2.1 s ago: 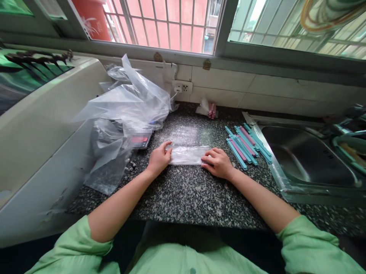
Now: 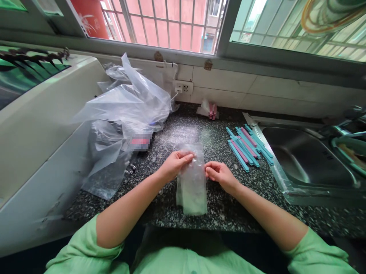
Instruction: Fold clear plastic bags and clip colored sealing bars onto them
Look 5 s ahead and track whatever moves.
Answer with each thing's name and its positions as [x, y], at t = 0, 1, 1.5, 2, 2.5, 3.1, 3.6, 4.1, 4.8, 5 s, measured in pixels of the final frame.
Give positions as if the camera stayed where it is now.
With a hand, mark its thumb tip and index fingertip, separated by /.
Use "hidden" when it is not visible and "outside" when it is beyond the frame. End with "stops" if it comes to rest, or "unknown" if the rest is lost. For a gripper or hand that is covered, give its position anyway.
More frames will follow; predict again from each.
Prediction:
pink sealing bar: [248, 137] [248, 137] [248, 137] [250, 138] [246, 135] [211, 147] [197, 158] [198, 158] [202, 155] [200, 156]
left hand: [196, 156]/[194, 161] [200, 163]/[200, 164] [199, 160]/[198, 163] [198, 159]/[195, 164] [198, 159]/[193, 164] [196, 158]/[192, 160] [194, 160]/[192, 162] [197, 160]/[195, 160] [194, 160]/[191, 160] [195, 162]/[192, 162]
right hand: [202, 171]/[202, 174] [204, 170]/[206, 174] [251, 141]/[254, 141] [252, 143]/[255, 143] [249, 141]/[250, 142] [219, 154]/[220, 155] [210, 163]/[210, 162] stops

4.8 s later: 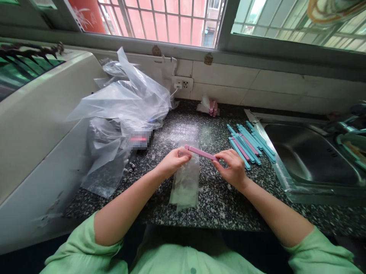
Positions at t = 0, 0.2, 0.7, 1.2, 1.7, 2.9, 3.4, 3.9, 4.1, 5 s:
pink sealing bar: [201, 153] [200, 154] [201, 155] [198, 155] [199, 156] [200, 154] [202, 155] [217, 155] stops
left hand: [193, 158]/[191, 157] [195, 160]/[192, 160] [190, 146]/[193, 156] [187, 144]/[191, 157] [187, 146]/[191, 159] [186, 144]/[188, 155] stops

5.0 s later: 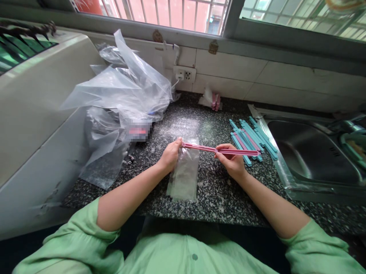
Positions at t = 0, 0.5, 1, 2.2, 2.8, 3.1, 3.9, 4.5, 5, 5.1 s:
pink sealing bar: [217, 150] [218, 150] [222, 145] [211, 152] [212, 151] [211, 151] [198, 147] [196, 150] [200, 149] [202, 150]
left hand: [185, 136]/[185, 148] [193, 147]/[193, 146] [199, 157]/[199, 153] [196, 150]/[193, 153] [195, 148]/[190, 150] [194, 149]/[191, 151] [197, 151]/[194, 152] [197, 155]/[198, 153] [195, 145]/[190, 151] [196, 147]/[191, 151]
right hand: [215, 153]/[216, 149] [215, 151]/[216, 149] [220, 147]/[221, 144] [211, 155]/[212, 152] [214, 154]/[213, 153] [214, 155]/[215, 152] [211, 156]/[208, 152] [210, 155]/[207, 153] [212, 154]/[211, 150] [212, 154]/[214, 147]

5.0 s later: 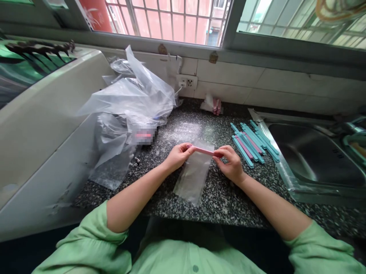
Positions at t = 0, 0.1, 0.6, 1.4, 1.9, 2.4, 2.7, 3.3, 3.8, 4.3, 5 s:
folded clear plastic bag: [194, 174] [194, 174] [194, 174] [201, 158] [198, 170] [196, 165] [194, 160] [192, 155] [191, 159] [202, 116] [214, 101]
pink sealing bar: [203, 151] [205, 152] [203, 153] [211, 140] [208, 149] [202, 144] [197, 139] [193, 135] [200, 141] [214, 112] [218, 108]
left hand: [198, 147]/[194, 153] [199, 148]/[194, 153] [199, 151]/[194, 156] [199, 158]/[194, 162] [200, 156]/[198, 152] [195, 147]/[192, 147] [191, 143]/[189, 142] [185, 137]/[184, 136] [194, 137]/[191, 139] [193, 122]/[193, 117] [201, 108]/[202, 98]
right hand: [214, 156]/[214, 152] [214, 156]/[216, 149] [212, 156]/[213, 157] [220, 148]/[221, 150] [216, 152]/[216, 153] [204, 161]/[205, 162] [207, 158]/[207, 160] [204, 164]/[204, 165] [207, 144]/[208, 142] [217, 121]/[219, 122] [222, 108]/[223, 112]

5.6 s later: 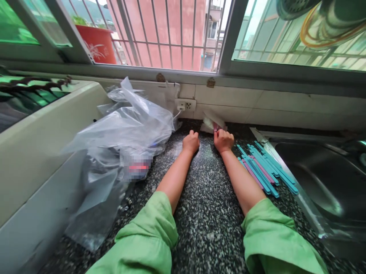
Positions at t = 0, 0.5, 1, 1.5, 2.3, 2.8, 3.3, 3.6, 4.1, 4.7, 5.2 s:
unfolded clear plastic bag: [147, 111] [147, 111] [147, 111] [147, 111] [139, 135] [208, 192] [213, 185] [211, 182] [215, 180] [219, 175] [217, 197]
left hand: [197, 138]/[197, 137] [177, 175]/[181, 167] [152, 174]/[151, 158] [155, 161]/[153, 145] [111, 172]/[114, 168] [171, 203]/[174, 205] [172, 187]/[176, 187] [175, 187]/[177, 183] [177, 196]/[183, 196] [171, 187]/[173, 186] [178, 206]/[185, 209]
right hand: [215, 132]/[217, 134] [173, 156]/[174, 153] [166, 154]/[167, 156] [171, 159]/[170, 160] [156, 145]/[153, 138] [228, 210]/[218, 215] [254, 179]/[250, 184] [233, 195]/[234, 199] [241, 188]/[241, 190] [263, 183]/[261, 185] [253, 177]/[251, 183]

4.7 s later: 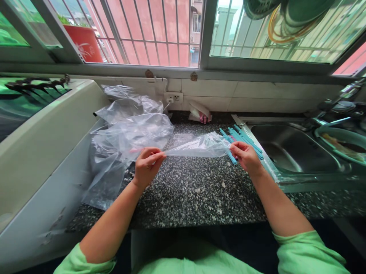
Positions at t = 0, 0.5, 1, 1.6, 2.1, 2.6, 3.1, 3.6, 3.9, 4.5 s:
unfolded clear plastic bag: [201, 146] [201, 164] [198, 170] [197, 170] [193, 153] [191, 178] [195, 193] [195, 192] [195, 192] [196, 196]
left hand: [164, 156]/[166, 156] [171, 170]/[176, 173] [166, 159]/[168, 160] [166, 154]/[167, 151] [161, 149]/[161, 148] [155, 195]/[161, 193] [170, 223]/[176, 211] [172, 227]/[176, 201] [172, 227]/[176, 201] [164, 250]/[178, 206]
right hand: [230, 146]/[231, 150] [227, 147]/[227, 153] [213, 143]/[212, 142] [209, 139]/[211, 141] [216, 130]/[218, 134] [238, 180]/[234, 183] [214, 165]/[216, 171] [211, 166]/[214, 169] [216, 166]/[218, 169] [210, 166]/[214, 167]

